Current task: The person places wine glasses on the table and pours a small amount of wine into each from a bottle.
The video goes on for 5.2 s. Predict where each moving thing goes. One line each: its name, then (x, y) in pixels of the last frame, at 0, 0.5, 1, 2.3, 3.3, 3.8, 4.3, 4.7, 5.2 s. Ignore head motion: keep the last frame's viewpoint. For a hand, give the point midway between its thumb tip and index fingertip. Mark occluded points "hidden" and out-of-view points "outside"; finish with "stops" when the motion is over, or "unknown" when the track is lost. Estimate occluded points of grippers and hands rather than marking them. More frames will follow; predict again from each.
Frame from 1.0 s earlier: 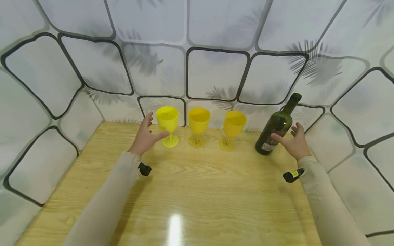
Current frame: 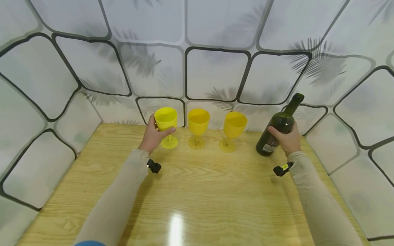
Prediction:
bright yellow plastic goblet: (167, 124) (168, 125) (169, 128) (191, 154) (200, 159) stops
dark green wine bottle: (278, 128) (279, 127) (283, 128) (274, 138) (263, 144) (257, 148) (255, 150) stops
left hand: (168, 120) (169, 119) (171, 123) (195, 147) (205, 155) stops
right hand: (277, 121) (277, 121) (279, 121) (269, 132) (256, 140) (250, 144) (246, 148) stops

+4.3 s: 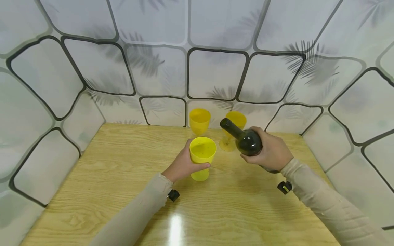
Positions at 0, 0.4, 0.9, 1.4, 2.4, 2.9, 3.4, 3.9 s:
dark green wine bottle: (253, 145) (253, 146) (251, 145) (252, 140) (253, 138) stops
left hand: (206, 151) (206, 152) (205, 150) (206, 147) (204, 144) stops

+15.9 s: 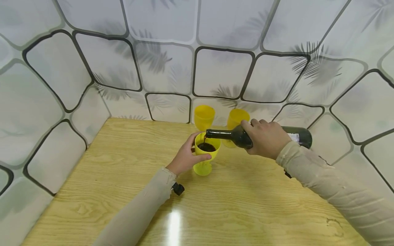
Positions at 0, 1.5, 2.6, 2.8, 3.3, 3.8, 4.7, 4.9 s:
bright yellow plastic goblet: (206, 152) hidden (206, 151) (206, 151) (206, 151) (206, 151) (189, 137) (182, 132)
dark green wine bottle: (257, 137) (254, 141) (243, 146) (242, 146) (241, 146) (247, 143) (259, 144) (262, 144)
right hand: (245, 139) (244, 141) (234, 145) (234, 146) (232, 145) (240, 141) (253, 141) (256, 141)

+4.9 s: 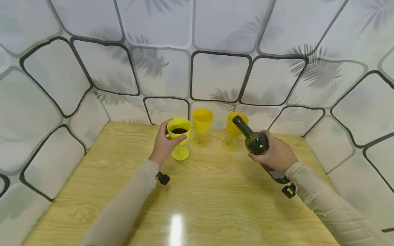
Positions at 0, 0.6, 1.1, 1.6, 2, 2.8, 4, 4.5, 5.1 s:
bright yellow plastic goblet: (179, 136) (172, 126) (168, 123) stops
golden yellow plastic goblet: (202, 124) (202, 124) (202, 124) (202, 124) (202, 124) (202, 124) (202, 125) (201, 125) (204, 139)
dark green wine bottle: (260, 147) (263, 148) (260, 148) (261, 149) (260, 151) (261, 151) (262, 154) stops
left hand: (179, 126) (172, 118) (169, 114) (167, 114) (163, 116) (191, 130) (198, 118) (200, 119) (203, 133)
right hand: (254, 144) (257, 144) (254, 146) (255, 146) (254, 148) (254, 149) (255, 151) stops

